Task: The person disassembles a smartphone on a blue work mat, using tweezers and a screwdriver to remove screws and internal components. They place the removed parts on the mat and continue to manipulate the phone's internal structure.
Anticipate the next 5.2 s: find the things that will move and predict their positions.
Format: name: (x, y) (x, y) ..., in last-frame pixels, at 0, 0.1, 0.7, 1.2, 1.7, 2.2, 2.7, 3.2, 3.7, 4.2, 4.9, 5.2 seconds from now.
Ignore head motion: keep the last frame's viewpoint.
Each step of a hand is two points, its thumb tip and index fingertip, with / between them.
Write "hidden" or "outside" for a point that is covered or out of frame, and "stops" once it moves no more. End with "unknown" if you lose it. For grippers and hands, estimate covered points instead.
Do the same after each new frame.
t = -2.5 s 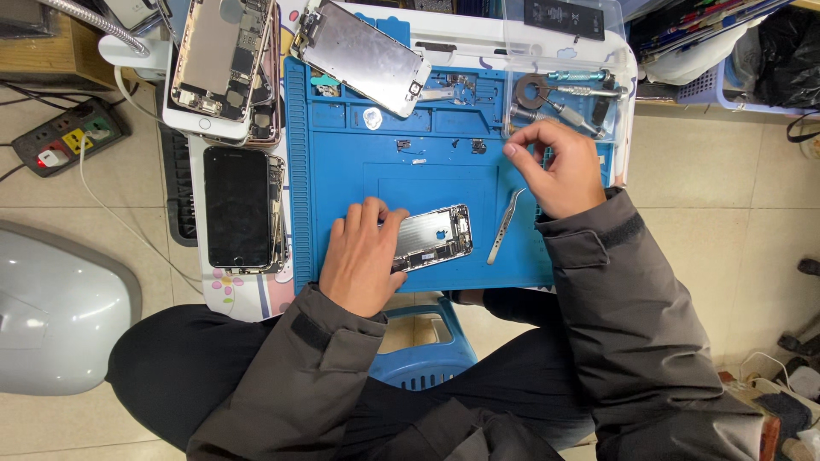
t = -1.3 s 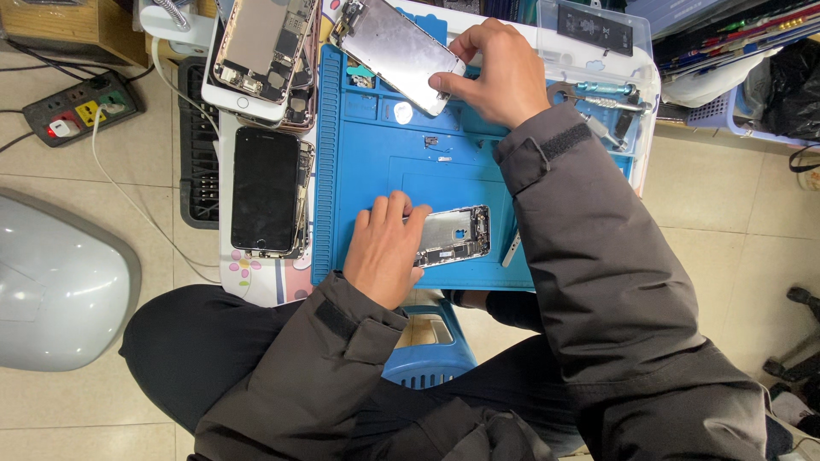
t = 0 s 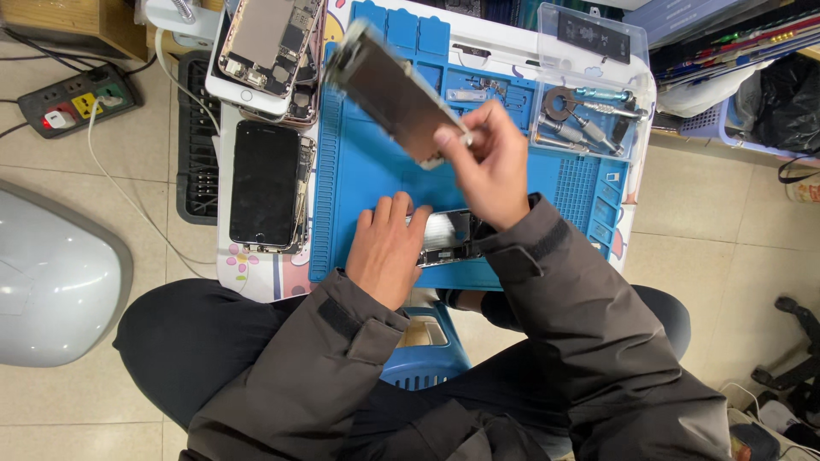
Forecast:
white phone screen assembly with metal backplate: (395, 96) (416, 63) (392, 82) (382, 74) (399, 69) stops
left hand: (415, 265)/(423, 215) (413, 265)/(422, 215) (412, 261)/(424, 213) (410, 263)/(418, 214) (413, 262)/(422, 213) (412, 263)/(422, 214) (414, 262)/(423, 211) (417, 262)/(424, 210) (417, 263)/(426, 210) (413, 260)/(424, 212) (409, 249)/(424, 209) (403, 235)/(422, 207)
right hand: (442, 133)/(453, 132) (450, 102)/(460, 102) (405, 124)/(421, 121) (391, 149)/(401, 106) (405, 138)/(409, 103) (411, 132)/(407, 110) (479, 69)/(472, 71) (487, 73)/(482, 71) (480, 79)/(473, 73) (463, 73)/(468, 79) (469, 71)/(471, 82) (462, 71)/(471, 87)

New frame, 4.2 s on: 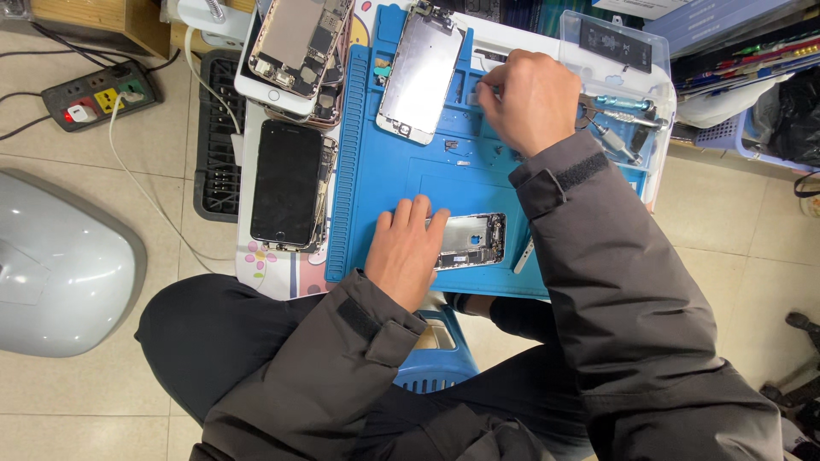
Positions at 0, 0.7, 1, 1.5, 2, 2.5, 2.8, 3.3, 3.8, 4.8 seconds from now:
curved metal tweezers: (527, 251) (527, 251) (527, 251) (527, 251) (527, 251) (532, 247) (546, 231) (561, 211) (437, 58) hidden
left hand: (428, 265)/(442, 216) (424, 253)/(442, 214) (420, 239)/(439, 212) (431, 230)/(435, 221) (425, 263)/(435, 213) (425, 268)/(435, 213) (425, 269)/(435, 215) (426, 267)/(438, 216) (423, 239)/(441, 210) (433, 240)/(443, 209)
right hand: (486, 80)/(490, 86) (491, 78)/(492, 89) (485, 78)/(493, 94) (438, 183)/(444, 182) (476, 185)/(476, 186) (532, 235)/(539, 220) (545, 241)/(543, 227) (553, 210)/(554, 206) (432, 58)/(423, 41) (389, 40)/(397, 52)

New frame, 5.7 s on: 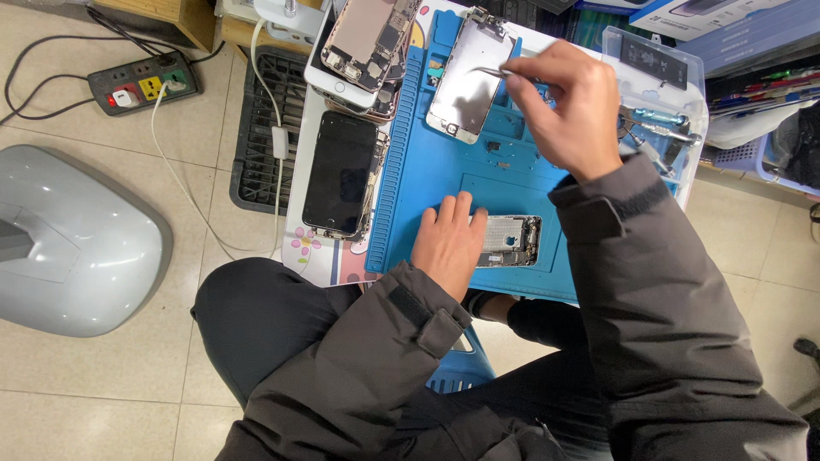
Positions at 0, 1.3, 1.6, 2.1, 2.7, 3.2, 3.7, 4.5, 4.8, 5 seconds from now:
curved metal tweezers: (507, 74) (579, 240) (620, 231) (625, 119) (610, 115) (598, 111) (583, 109) (644, 97) (601, 111) (593, 99)
small translucent plastic strip: (530, 107) (530, 107) (530, 107) (530, 107) (530, 107) (530, 107) (544, 110) (594, 85) (555, 102) (548, 90)
left hand: (464, 234)/(477, 215) (534, 228)/(529, 231) (525, 223)/(519, 225) (482, 194)/(485, 196) (440, 179)/(445, 170) (454, 177)/(444, 186) (451, 179)/(447, 183) (448, 187)/(444, 186) (440, 180)/(450, 167) (447, 181)/(449, 169)
right hand: (511, 73)/(505, 69) (557, 241)/(552, 232) (589, 227)/(583, 218) (596, 121)/(592, 108) (590, 117)/(587, 104) (575, 112)/(573, 97) (569, 110)/(571, 105) (607, 99)/(610, 94) (574, 113)/(575, 103) (566, 101)/(569, 91)

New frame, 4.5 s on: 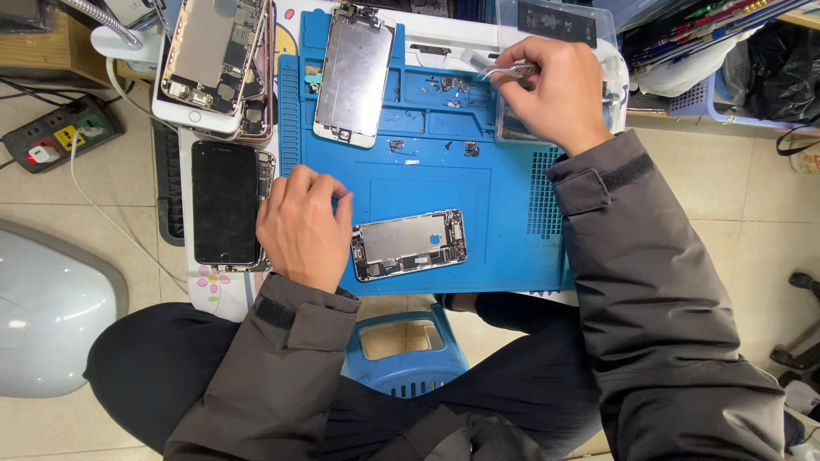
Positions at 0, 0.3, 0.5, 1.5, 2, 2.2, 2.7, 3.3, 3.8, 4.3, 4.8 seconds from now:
curved metal tweezers: (516, 70) (484, 91) (471, 80) (499, 85) (596, 217) (556, 239) (559, 219) (549, 228) (543, 267) (542, 278) (540, 276)
small translucent plastic strip: (482, 63) (452, 86) (439, 75) (434, 93) stops
left hand: (348, 196)/(338, 198) (336, 192)/(341, 177) (344, 191)/(341, 179) (363, 198)/(359, 192) (388, 189)/(380, 190) (380, 187)/(374, 189) (377, 185)/(373, 190) (441, 235)/(446, 242) (443, 237)/(460, 240) (454, 237)/(458, 250) (445, 227)/(449, 218)
right hand: (497, 75)/(500, 69) (472, 94)/(471, 84) (460, 84)/(460, 72) (472, 110)/(496, 73) (597, 229)/(588, 202) (563, 253)/(550, 206) (549, 211)/(538, 209) (526, 222)/(522, 222) (516, 260)/(512, 252) (515, 274)/(510, 266) (510, 271)/(510, 262)

